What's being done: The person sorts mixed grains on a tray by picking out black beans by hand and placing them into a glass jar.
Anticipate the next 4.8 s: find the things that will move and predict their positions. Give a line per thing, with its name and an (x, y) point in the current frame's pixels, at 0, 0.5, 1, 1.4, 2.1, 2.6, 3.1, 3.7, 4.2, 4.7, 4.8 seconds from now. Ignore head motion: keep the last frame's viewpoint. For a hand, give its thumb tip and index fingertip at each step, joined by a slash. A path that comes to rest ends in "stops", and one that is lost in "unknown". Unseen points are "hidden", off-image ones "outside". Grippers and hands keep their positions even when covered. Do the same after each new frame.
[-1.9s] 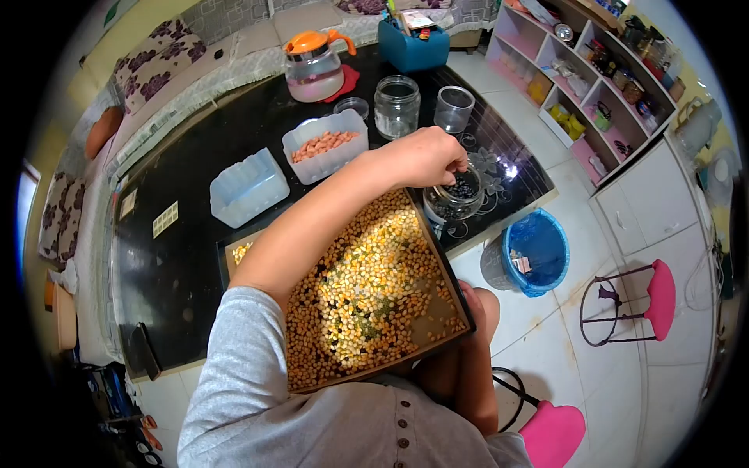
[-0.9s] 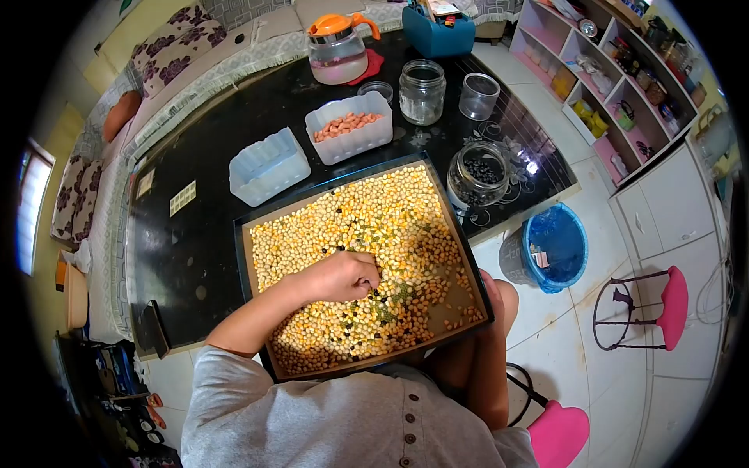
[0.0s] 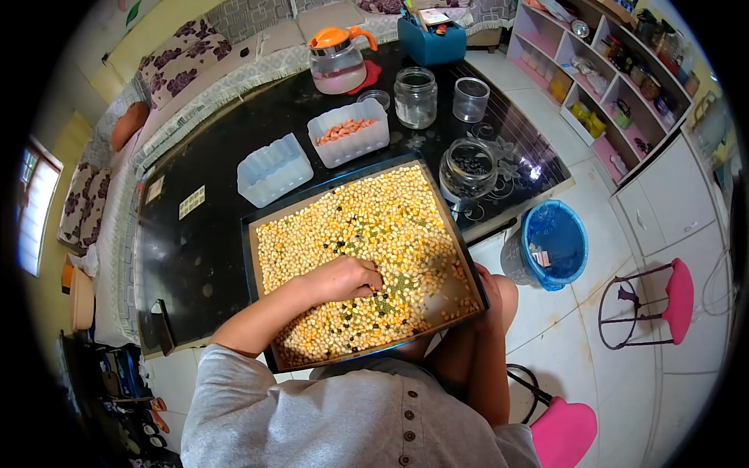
pinch of black beans: hidden (367, 292) (368, 291) (368, 291) (376, 259) (474, 153) hidden hidden hidden hidden hidden
left hand: (371, 295)/(375, 288) (373, 300)/(379, 297) (377, 303)/(380, 290) (375, 302)/(377, 292) (383, 270)/(390, 265) (473, 157)/(481, 152) (390, 254)/(396, 246) (378, 302)/(379, 295) (361, 296)/(364, 290) (359, 278)/(365, 274) (359, 280)/(365, 276)
right hand: (478, 274)/(468, 263) (476, 277)/(468, 265) (477, 275)/(466, 267) (478, 278)/(469, 266) (482, 273)/(471, 263) (493, 294)/(478, 283) (493, 294)/(475, 277) (490, 303)/(478, 285) (483, 301)/(462, 286) (499, 305)/(480, 284) (492, 305)/(477, 283)

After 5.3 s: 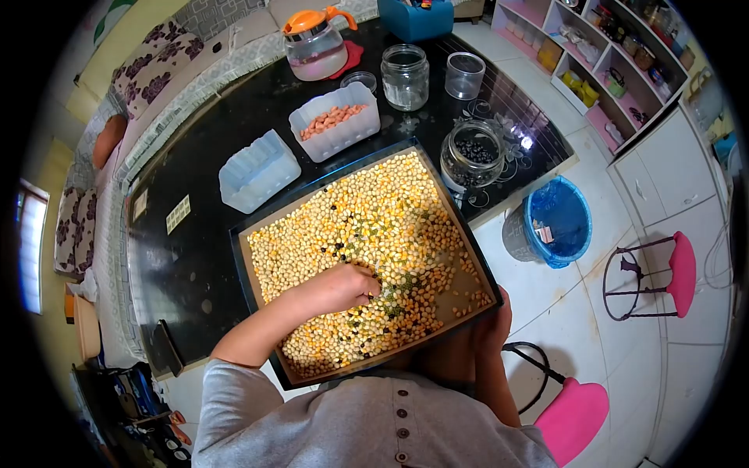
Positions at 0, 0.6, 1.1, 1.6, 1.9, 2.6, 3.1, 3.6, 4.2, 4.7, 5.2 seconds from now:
pinch of black beans: (366, 296) (385, 281) (389, 284) (400, 240) (454, 139) hidden hidden hidden hidden hidden hidden
left hand: (368, 303)/(371, 297) (389, 290)/(395, 286) (389, 291)/(389, 287) (409, 255)/(412, 248) (461, 152)/(463, 149) (468, 158)/(472, 150) (374, 321)/(377, 314) (390, 321)/(392, 314) (381, 336)/(388, 328) stops

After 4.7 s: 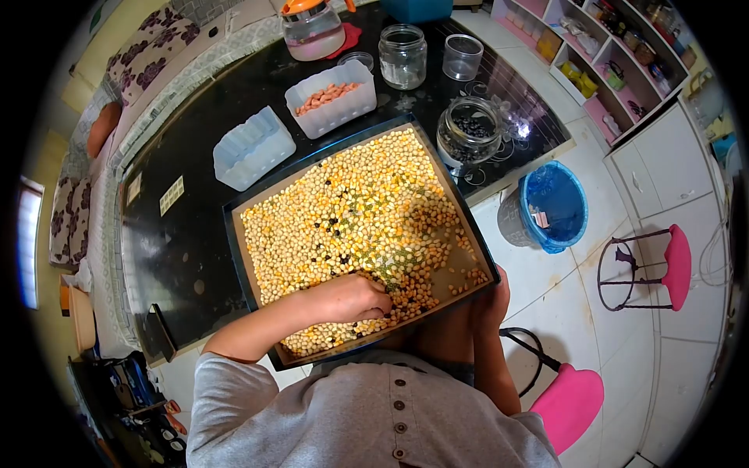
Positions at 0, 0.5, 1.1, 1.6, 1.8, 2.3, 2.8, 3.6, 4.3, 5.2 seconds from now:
pinch of black beans: hidden hidden (378, 306) (382, 300) (382, 300) (385, 303) (403, 215) hidden hidden hidden
left hand: (379, 319)/(384, 310) (381, 316)/(383, 308) (376, 314)/(376, 304) (385, 306)/(390, 303) (390, 307)/(394, 302) (390, 312)/(395, 305) (415, 230)/(422, 219) (439, 149)/(445, 142) (341, 274)/(348, 261) (347, 274)/(350, 263)
right hand: (503, 278)/(487, 260) (504, 277)/(487, 260) (503, 278)/(488, 261) (501, 275)/(488, 261) (502, 276)/(488, 261) (501, 277)/(487, 261) (500, 280)/(486, 264) (503, 277)/(486, 262) (485, 278)/(484, 267) (491, 276)/(485, 264)

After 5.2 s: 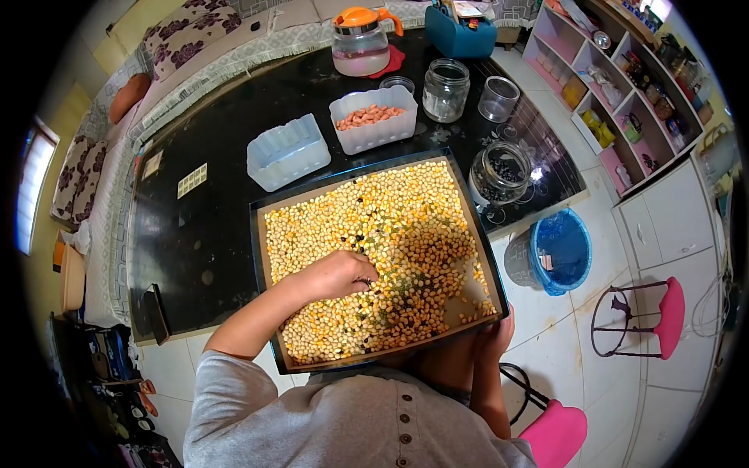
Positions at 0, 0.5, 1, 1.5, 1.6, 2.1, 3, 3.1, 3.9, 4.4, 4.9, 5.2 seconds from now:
pinch of black beans: (363, 281) (365, 270) (374, 274) (465, 183) (500, 165) hidden hidden hidden hidden hidden hidden hidden
pinch of black beans: hidden hidden hidden hidden hidden hidden hidden hidden (341, 282) (345, 288) (396, 230) (498, 150)
left hand: (367, 290)/(371, 281) (368, 276)/(375, 273) (374, 281)/(377, 274) (472, 192)/(475, 186) (503, 174)/(506, 167) (452, 187)/(455, 180) (351, 275)/(355, 272) (356, 279)/(360, 276) (348, 292)/(355, 287) (350, 297)/(355, 291) (409, 245)/(415, 237) (501, 164)/(505, 155)

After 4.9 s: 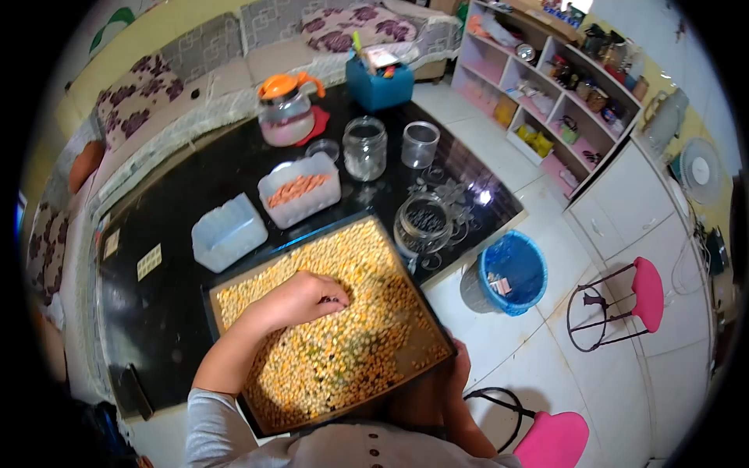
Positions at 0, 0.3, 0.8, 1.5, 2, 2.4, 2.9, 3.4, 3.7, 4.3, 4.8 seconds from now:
pinch of black beans: (328, 300) (409, 207) hidden hidden hidden hidden hidden hidden hidden hidden hidden
pinch of black beans: hidden hidden hidden hidden hidden hidden hidden hidden (331, 361) (322, 359) (309, 369)
left hand: (342, 311)/(346, 303) (414, 219)/(418, 210) (381, 253)/(380, 247) (332, 364)/(332, 359) (333, 368)/(336, 359) (337, 371)/(340, 360) (334, 366)/(337, 359) (333, 362)/(332, 357) (333, 366)/(333, 360) (328, 364)/(327, 359) (314, 377)/(315, 369)
right hand: (458, 348)/(446, 336) (458, 350)/(446, 341) (455, 344)/(438, 334) (445, 347)/(444, 337) (449, 348)/(444, 339) (453, 348)/(444, 338) (448, 348)/(444, 338) (449, 347)/(445, 337) (452, 347)/(444, 338) (453, 348)/(443, 338) (442, 350)/(443, 338)

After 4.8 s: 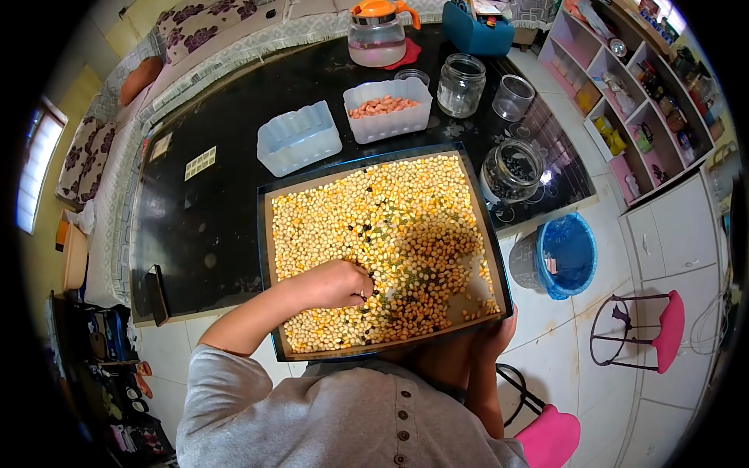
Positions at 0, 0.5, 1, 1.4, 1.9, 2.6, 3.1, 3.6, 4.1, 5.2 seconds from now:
pinch of black beans: (357, 295) (368, 283) (374, 289) (375, 294) (379, 295) (403, 248) (504, 148) hidden hidden hidden
left hand: (360, 305)/(364, 296) (373, 295)/(376, 288) (372, 298)/(377, 291) (375, 303)/(378, 295) (378, 304)/(383, 297) (409, 261)/(416, 253) (510, 164)/(517, 155) (488, 178)/(492, 172) (359, 304)/(364, 298) (357, 305)/(372, 300)
right hand: (494, 308)/(498, 296) (496, 306)/(499, 296) (507, 310)/(498, 295) (508, 309)/(500, 294) (501, 305)/(499, 296) (511, 305)/(498, 292) (510, 312)/(499, 297) (514, 311)/(502, 294) (506, 306)/(499, 294) (509, 313)/(504, 298)

